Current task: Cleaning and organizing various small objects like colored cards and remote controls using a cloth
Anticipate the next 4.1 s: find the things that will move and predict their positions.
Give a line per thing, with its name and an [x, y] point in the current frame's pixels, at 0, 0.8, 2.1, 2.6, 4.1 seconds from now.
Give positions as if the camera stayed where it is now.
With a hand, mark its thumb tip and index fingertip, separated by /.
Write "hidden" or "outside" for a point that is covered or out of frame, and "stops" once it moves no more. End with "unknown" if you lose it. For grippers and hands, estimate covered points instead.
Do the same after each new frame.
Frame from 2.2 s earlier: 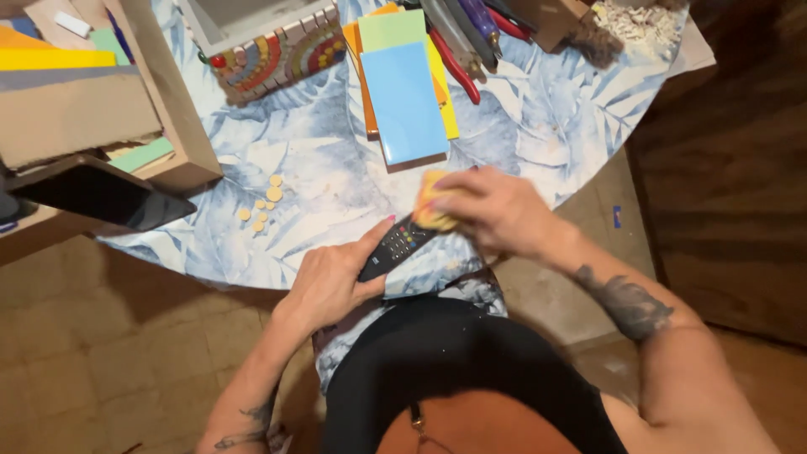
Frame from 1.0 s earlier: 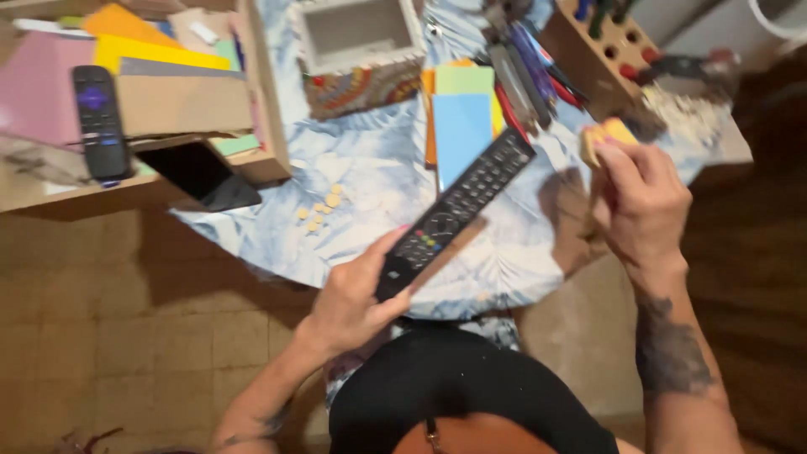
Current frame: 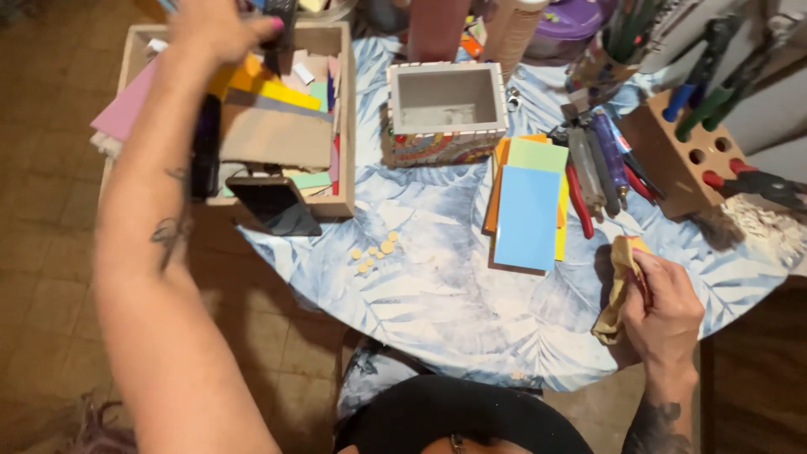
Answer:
yellow cleaning cloth: [620, 280] [649, 302] [577, 277] [519, 341] [514, 321]
long black remote control: [280, 25] [287, 41] [287, 41] hidden hidden
short black remote with purple buttons: [206, 149] [135, 93] [524, 301] [503, 270] [532, 271]
left hand: [279, 22]/[233, 12] [165, 138]/[91, 115] [518, 325]/[511, 281] [458, 274]/[499, 245] [495, 287]/[540, 274]
right hand: [643, 278]/[636, 252] [673, 298]/[668, 271] [591, 309]/[573, 280] [521, 371]/[498, 355] [511, 353]/[493, 328]

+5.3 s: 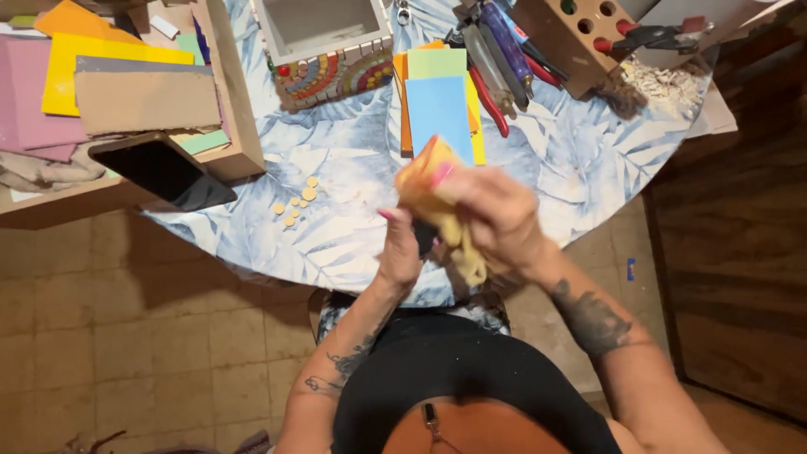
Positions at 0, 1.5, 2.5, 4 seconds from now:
yellow cleaning cloth: [436, 195] [533, 173] [475, 134] [418, 243]
short black remote with purple buttons: [425, 233] [421, 222] [429, 226] [410, 202]
left hand: [384, 212]/[440, 187] [431, 247]/[405, 202] [413, 215]/[428, 195] [371, 195]/[398, 175]
right hand: [454, 200]/[441, 192] [539, 176]/[547, 160] [480, 176]/[463, 152] [432, 277]/[419, 262]

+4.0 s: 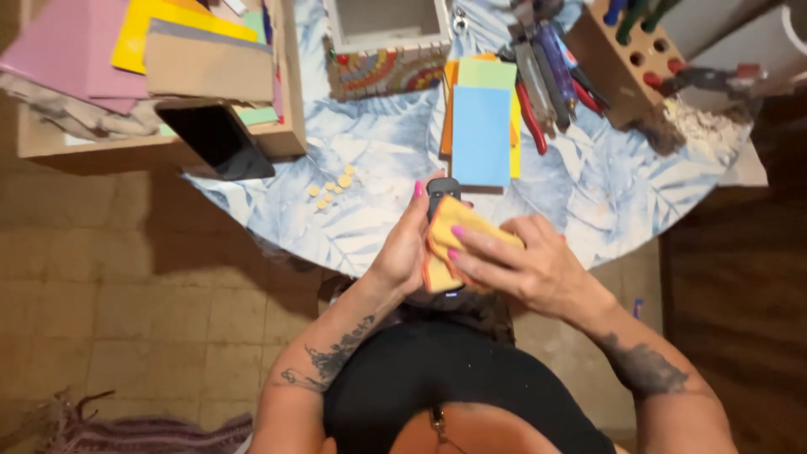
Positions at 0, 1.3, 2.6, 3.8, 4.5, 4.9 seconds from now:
yellow cleaning cloth: [459, 237] [535, 166] [560, 141] [619, 196] [488, 224] [447, 226]
short black remote with purple buttons: [443, 202] outside stops
gray rectangular tile: [208, 33] [208, 33] [208, 33] hidden [449, 240] [449, 240]
left hand: [415, 185]/[441, 171] [193, 38]/outside unknown
right hand: [468, 272]/[457, 256] [565, 191]/[541, 165] [579, 164]/[563, 141] [638, 217]/[627, 196] [506, 254]/[491, 233] [449, 256]/[440, 230]

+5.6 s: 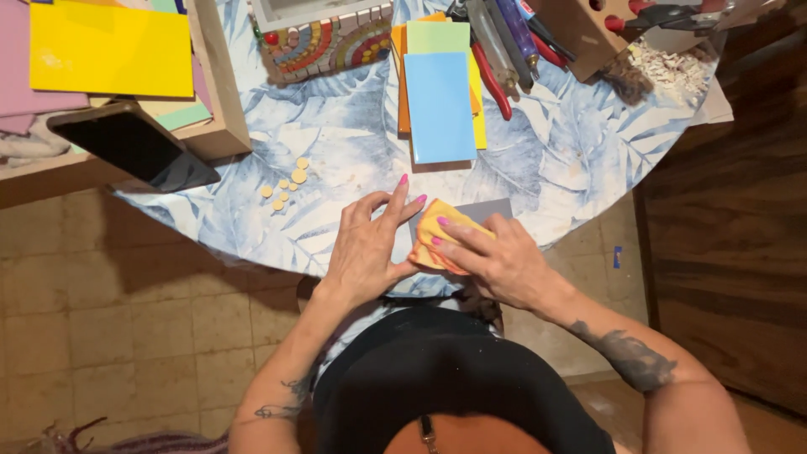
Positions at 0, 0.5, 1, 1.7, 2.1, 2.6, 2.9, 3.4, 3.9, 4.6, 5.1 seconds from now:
yellow cleaning cloth: [444, 237] [564, 195] [533, 244] [482, 38] [483, 24] [555, 106] [590, 125] [631, 171] [628, 200] [498, 193] [414, 186]
gray rectangular tile: [477, 217] [465, 233] [459, 231] [434, 101] [418, 44] [422, 30] stops
large yellow tile: [111, 50] [111, 50] [111, 50] [111, 50] [115, 45] [146, 45] [129, 23] [417, 174] [484, 194] [453, 208] [458, 189]
left hand: [431, 267]/[405, 180] [431, 265]/[425, 194] [436, 260]/[444, 210] [36, 22]/[20, 27] [108, 78]/[22, 41] [133, 104]/outside [126, 93]/outside [400, 250]/[419, 106] [469, 247]/[480, 157] [427, 270]/[413, 152] [411, 267]/[392, 167]
right hand: [462, 258]/[440, 239] [574, 236]/[561, 200] [533, 245]/[522, 224] [472, 23]/[454, 35] outside [552, 91]/[535, 76] [591, 107]/[574, 85] [637, 158]/[625, 135] [636, 188]/[625, 160] [505, 211]/[497, 183] [422, 210]/[406, 188]

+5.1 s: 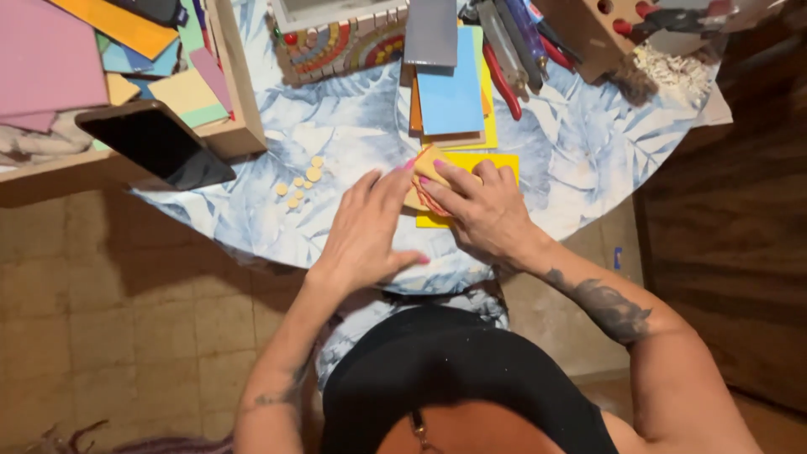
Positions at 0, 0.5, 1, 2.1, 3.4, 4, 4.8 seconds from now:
yellow cleaning cloth: [431, 183] [583, 168] [454, 171] [621, 154] [623, 150] [627, 149] [625, 143]
short black remote with purple buttons: [149, 6] [149, 6] [149, 6] [149, 6] [149, 6] [103, 6] outside
large yellow tile: [473, 187] [471, 191] [464, 198] [481, 63] [458, 63] stops
left hand: [426, 262]/[410, 165] [440, 247]/[418, 151] [436, 252]/[405, 151] [472, 130]/[432, 101] outside outside outside
right hand: [439, 207]/[423, 185] [576, 202]/[575, 164] [462, 223]/[427, 179] [608, 181]/[601, 151] [610, 180]/[606, 148] [613, 192]/[612, 146] [609, 159]/[614, 136]

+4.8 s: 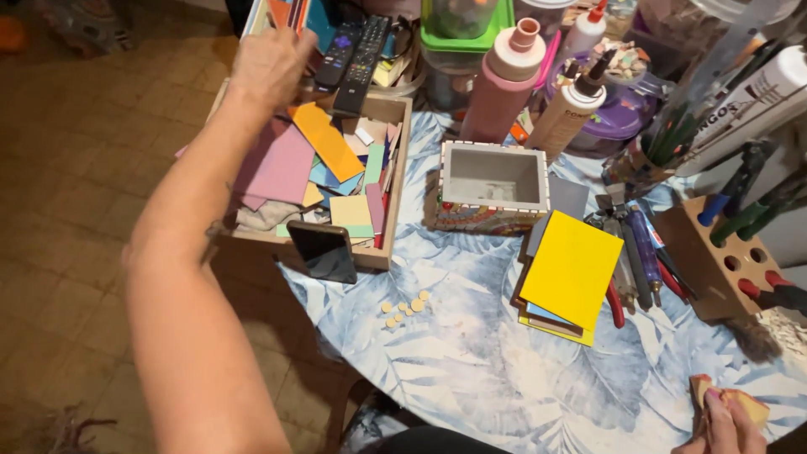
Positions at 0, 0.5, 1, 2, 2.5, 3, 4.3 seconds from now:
yellow cleaning cloth: [731, 404] [733, 399] [733, 400] [611, 385] [526, 362] [572, 384] [673, 428]
narrow orange tile: [328, 141] [329, 137] [330, 158] [546, 383] [566, 394] [531, 382] [578, 276]
left hand: [293, 74]/[304, 47] [302, 98]/[285, 112] [259, 213]/[264, 212] [511, 410]/[496, 348] [503, 402]/[489, 355] [515, 401]/[505, 351] [572, 317]/[542, 288]
right hand: [710, 411]/[719, 391] [705, 425]/[711, 388] [723, 431]/[717, 390] [613, 429]/[592, 399] [515, 393]/[503, 369] [556, 415]/[552, 388] [650, 451]/[652, 423]

